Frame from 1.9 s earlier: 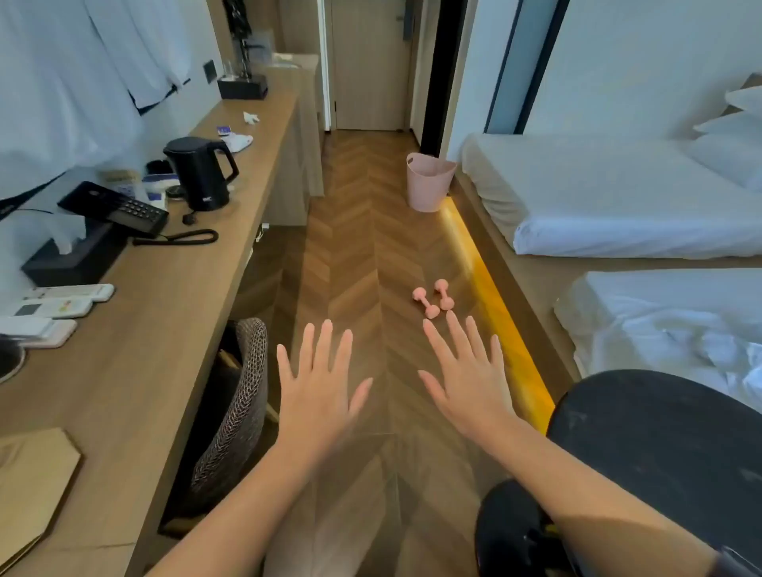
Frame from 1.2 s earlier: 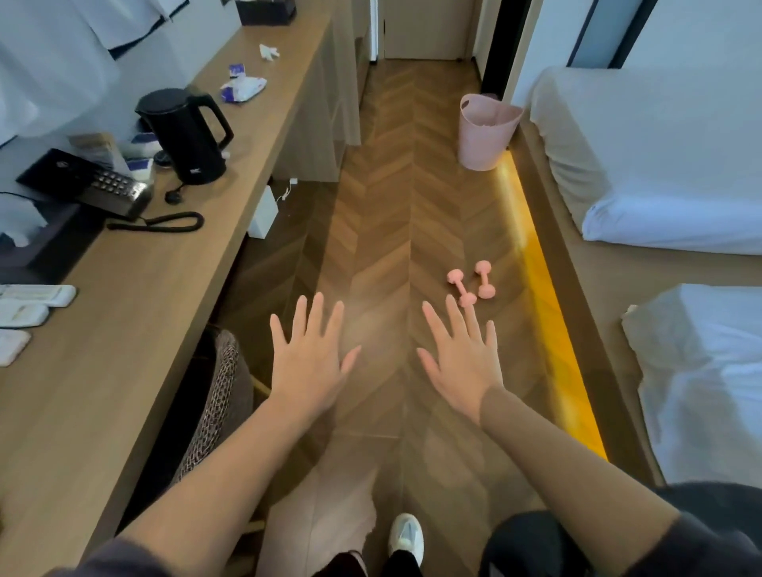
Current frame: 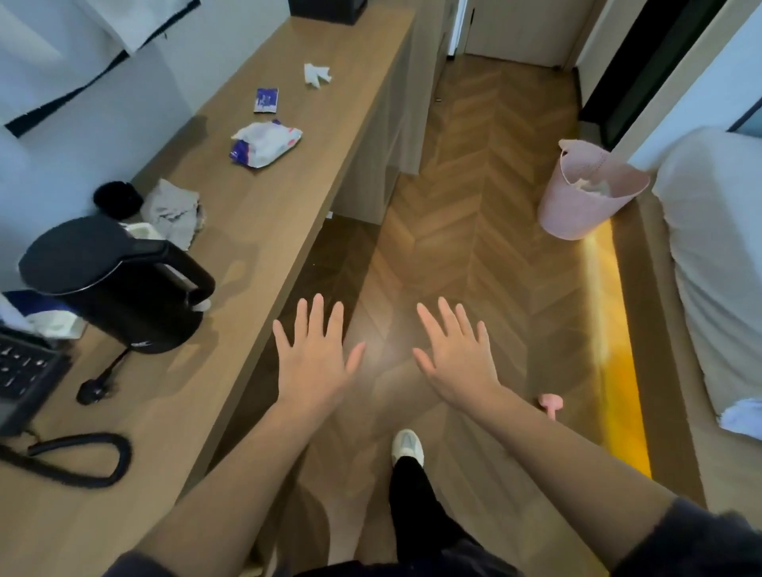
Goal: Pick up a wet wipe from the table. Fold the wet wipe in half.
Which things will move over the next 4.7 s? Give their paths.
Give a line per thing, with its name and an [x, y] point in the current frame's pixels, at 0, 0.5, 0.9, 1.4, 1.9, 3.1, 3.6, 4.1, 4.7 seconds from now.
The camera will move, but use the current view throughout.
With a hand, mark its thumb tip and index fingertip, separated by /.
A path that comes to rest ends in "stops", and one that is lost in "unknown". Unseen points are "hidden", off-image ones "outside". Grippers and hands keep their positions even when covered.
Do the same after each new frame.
white wet wipe: [267, 140] [267, 140] [267, 140] [267, 140] [267, 140] [262, 112] [281, 107] [356, 115] [486, 168]
left hand: [363, 341]/[337, 301] [361, 217]/[330, 198] [327, 147]/[303, 138] [281, 133]/[255, 130] [248, 136]/[229, 140] [237, 115]/[230, 109] [264, 104]/[255, 91] [346, 108]/[345, 114] [474, 163]/[479, 158]
right hand: [415, 344]/[423, 300] [398, 220]/[395, 189] [363, 157]/[357, 134] [311, 125]/[296, 108] [269, 125]/[255, 121] [266, 105]/[270, 97] [280, 97]/[280, 107] [365, 105]/[363, 108] [511, 171]/[502, 172]

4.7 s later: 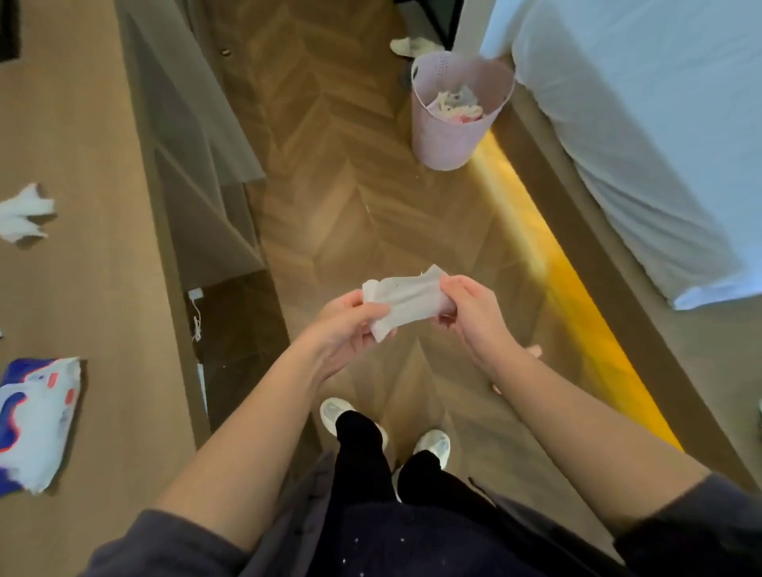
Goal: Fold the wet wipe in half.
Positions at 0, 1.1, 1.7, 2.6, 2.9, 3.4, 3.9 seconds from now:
white wet wipe: [407, 300] [746, 345] outside [730, 358] [687, 387] [573, 418] [645, 434]
left hand: [391, 312]/[393, 300] [748, 295]/[742, 303] outside [714, 405]/[716, 403] [679, 439]/[686, 434] [572, 456]/[574, 450] [657, 484]/[656, 474]
right hand: [443, 286]/[433, 297] outside outside [724, 299]/[728, 313] [665, 337]/[679, 345] [553, 394]/[569, 396] [621, 406]/[621, 403]

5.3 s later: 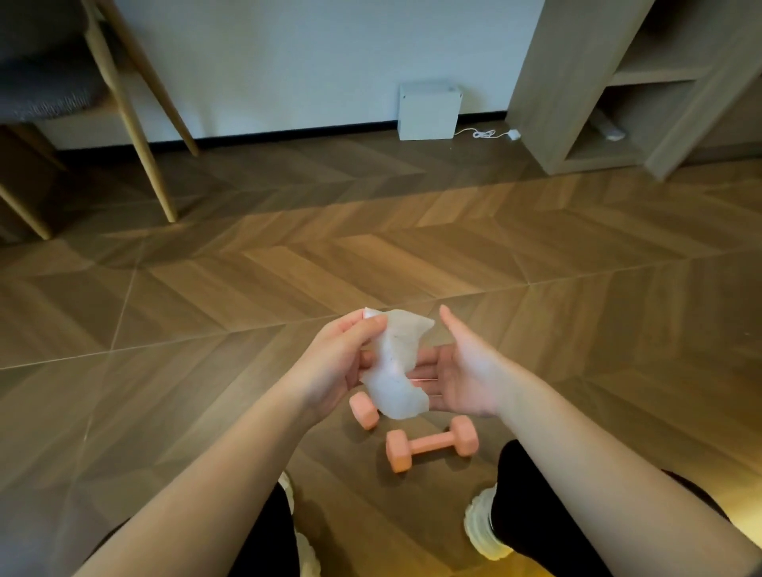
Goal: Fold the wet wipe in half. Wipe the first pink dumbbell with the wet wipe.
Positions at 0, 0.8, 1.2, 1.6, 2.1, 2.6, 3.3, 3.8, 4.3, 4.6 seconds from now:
white wet wipe: [395, 360] [394, 323] [399, 314] [395, 297] [389, 329] [396, 336] [454, 358] [437, 374] [426, 323] [425, 275]
pink dumbbell: [376, 403] [376, 403] [376, 403] [376, 403] [376, 403] [376, 403] [376, 403] [388, 398] [373, 366] [362, 341]
left hand: [385, 319]/[401, 331] [371, 308]/[385, 304] [334, 318]/[372, 316] [330, 315]/[367, 294] [369, 317]/[360, 287] [373, 316]/[366, 286] [386, 353]/[386, 349] [410, 387]/[402, 387] [393, 346]/[393, 354] [398, 296]/[391, 318]
right hand: [435, 306]/[393, 362] [418, 313]/[408, 308] [445, 315]/[422, 323] [441, 318]/[417, 293] [416, 308]/[409, 303] [405, 318]/[395, 321] [456, 355]/[455, 355] [438, 366]/[442, 372] [428, 316]/[428, 316] [423, 274]/[405, 273]

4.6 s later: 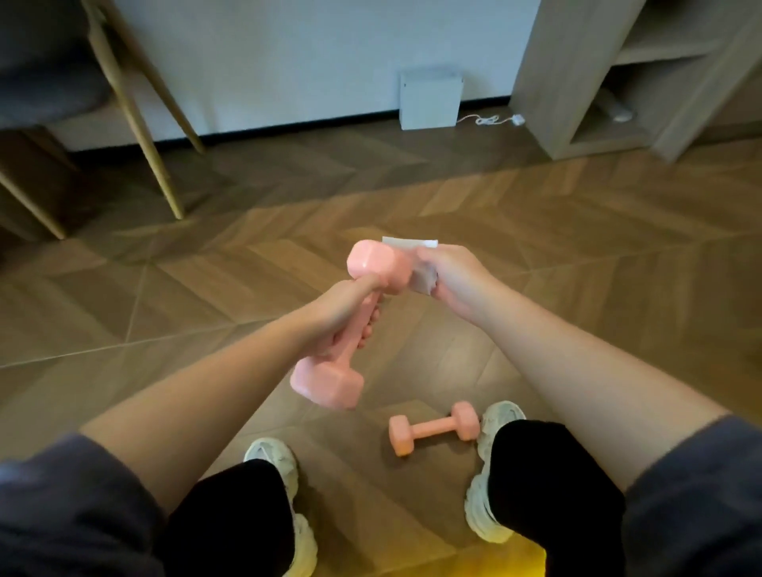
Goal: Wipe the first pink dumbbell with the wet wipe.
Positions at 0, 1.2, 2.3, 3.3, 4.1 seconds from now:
white wet wipe: [418, 262] [392, 292] [391, 299] [394, 286] [402, 285]
pink dumbbell: [354, 326] [325, 356] [332, 369] [332, 351] [332, 345]
left hand: [389, 282]/[384, 303] [382, 325]/[365, 354] [379, 316]/[364, 356] [360, 295]/[355, 337] [367, 299]/[357, 342]
right hand: [416, 260]/[399, 260] [404, 302]/[377, 287] [405, 302]/[379, 302] [407, 298]/[404, 331] [413, 298]/[383, 283]

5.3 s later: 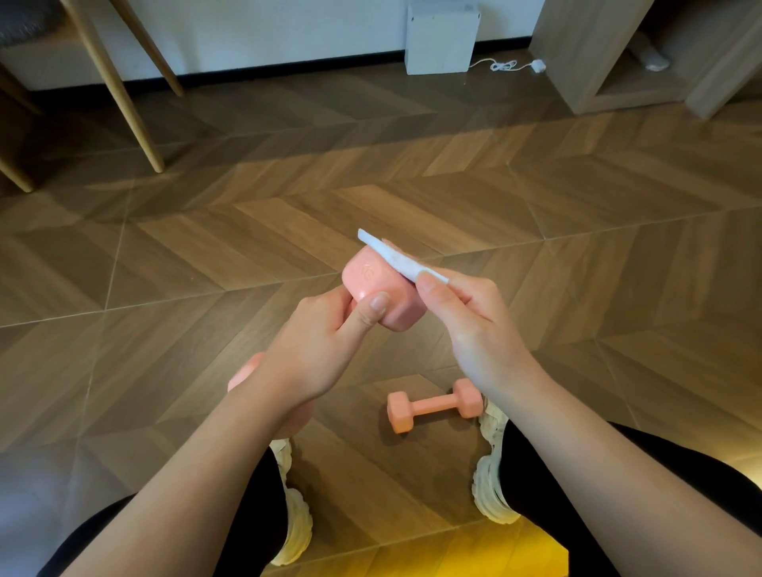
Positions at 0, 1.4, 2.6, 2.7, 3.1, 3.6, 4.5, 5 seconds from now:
white wet wipe: [401, 258] [409, 282] [426, 360] [431, 352] [432, 324] [365, 288] [366, 284] [365, 274]
pink dumbbell: [330, 340] [312, 334] [329, 327] [342, 310] [328, 294] [282, 288] [267, 288] [274, 280]
left hand: [383, 293]/[359, 333] [364, 277]/[340, 323] [401, 363]/[362, 310] [396, 340]/[351, 322] [333, 254]/[345, 265] [280, 245]/[270, 270] [267, 244]/[253, 271] [257, 229]/[262, 256]
right hand: [422, 271]/[385, 278] [423, 288]/[398, 317] [389, 314]/[385, 322] [400, 303]/[395, 313] [388, 307]/[383, 295] [340, 347]/[354, 269] [335, 359]/[347, 269] [328, 368]/[350, 264]

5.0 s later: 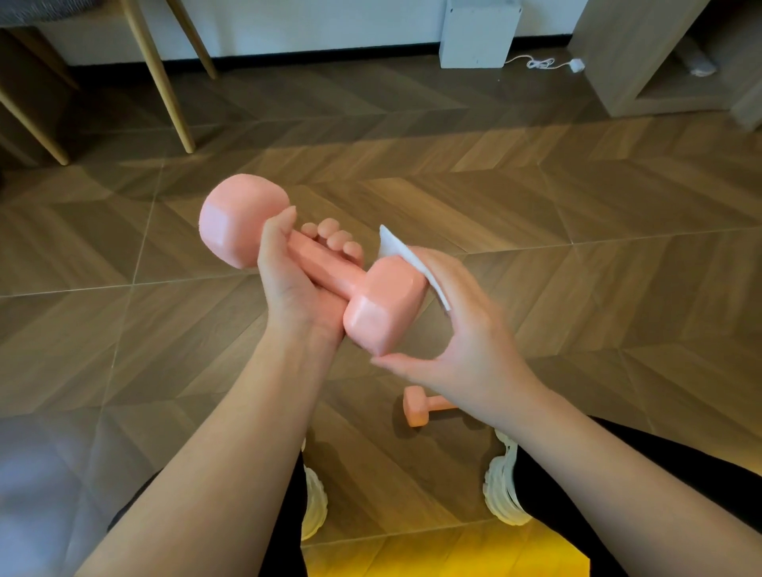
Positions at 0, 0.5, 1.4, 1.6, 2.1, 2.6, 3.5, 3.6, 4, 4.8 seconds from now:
white wet wipe: [413, 263] [395, 285] [405, 280] [378, 281] [394, 286] [386, 292] [402, 282] [411, 293] [414, 302] [421, 304]
pink dumbbell: [319, 263] [307, 273] [323, 261] [308, 268] [315, 268] [312, 270] [307, 260] [314, 262] [334, 270] [331, 272]
left hand: [305, 211]/[310, 239] [305, 221]/[296, 252] [313, 203]/[315, 234] [293, 203]/[298, 244] [307, 202]/[308, 244] [312, 214]/[304, 248] [309, 207]/[300, 239] [319, 210]/[305, 243] [330, 212]/[324, 246] [334, 227]/[320, 253]
right hand: [370, 355]/[399, 252] [368, 351]/[385, 261] [380, 345]/[399, 256] [376, 346]/[381, 258] [373, 354]/[380, 258] [372, 350]/[378, 267] [419, 278]/[407, 231] [426, 260]/[395, 256] [400, 306]/[411, 262] [403, 291]/[387, 280]

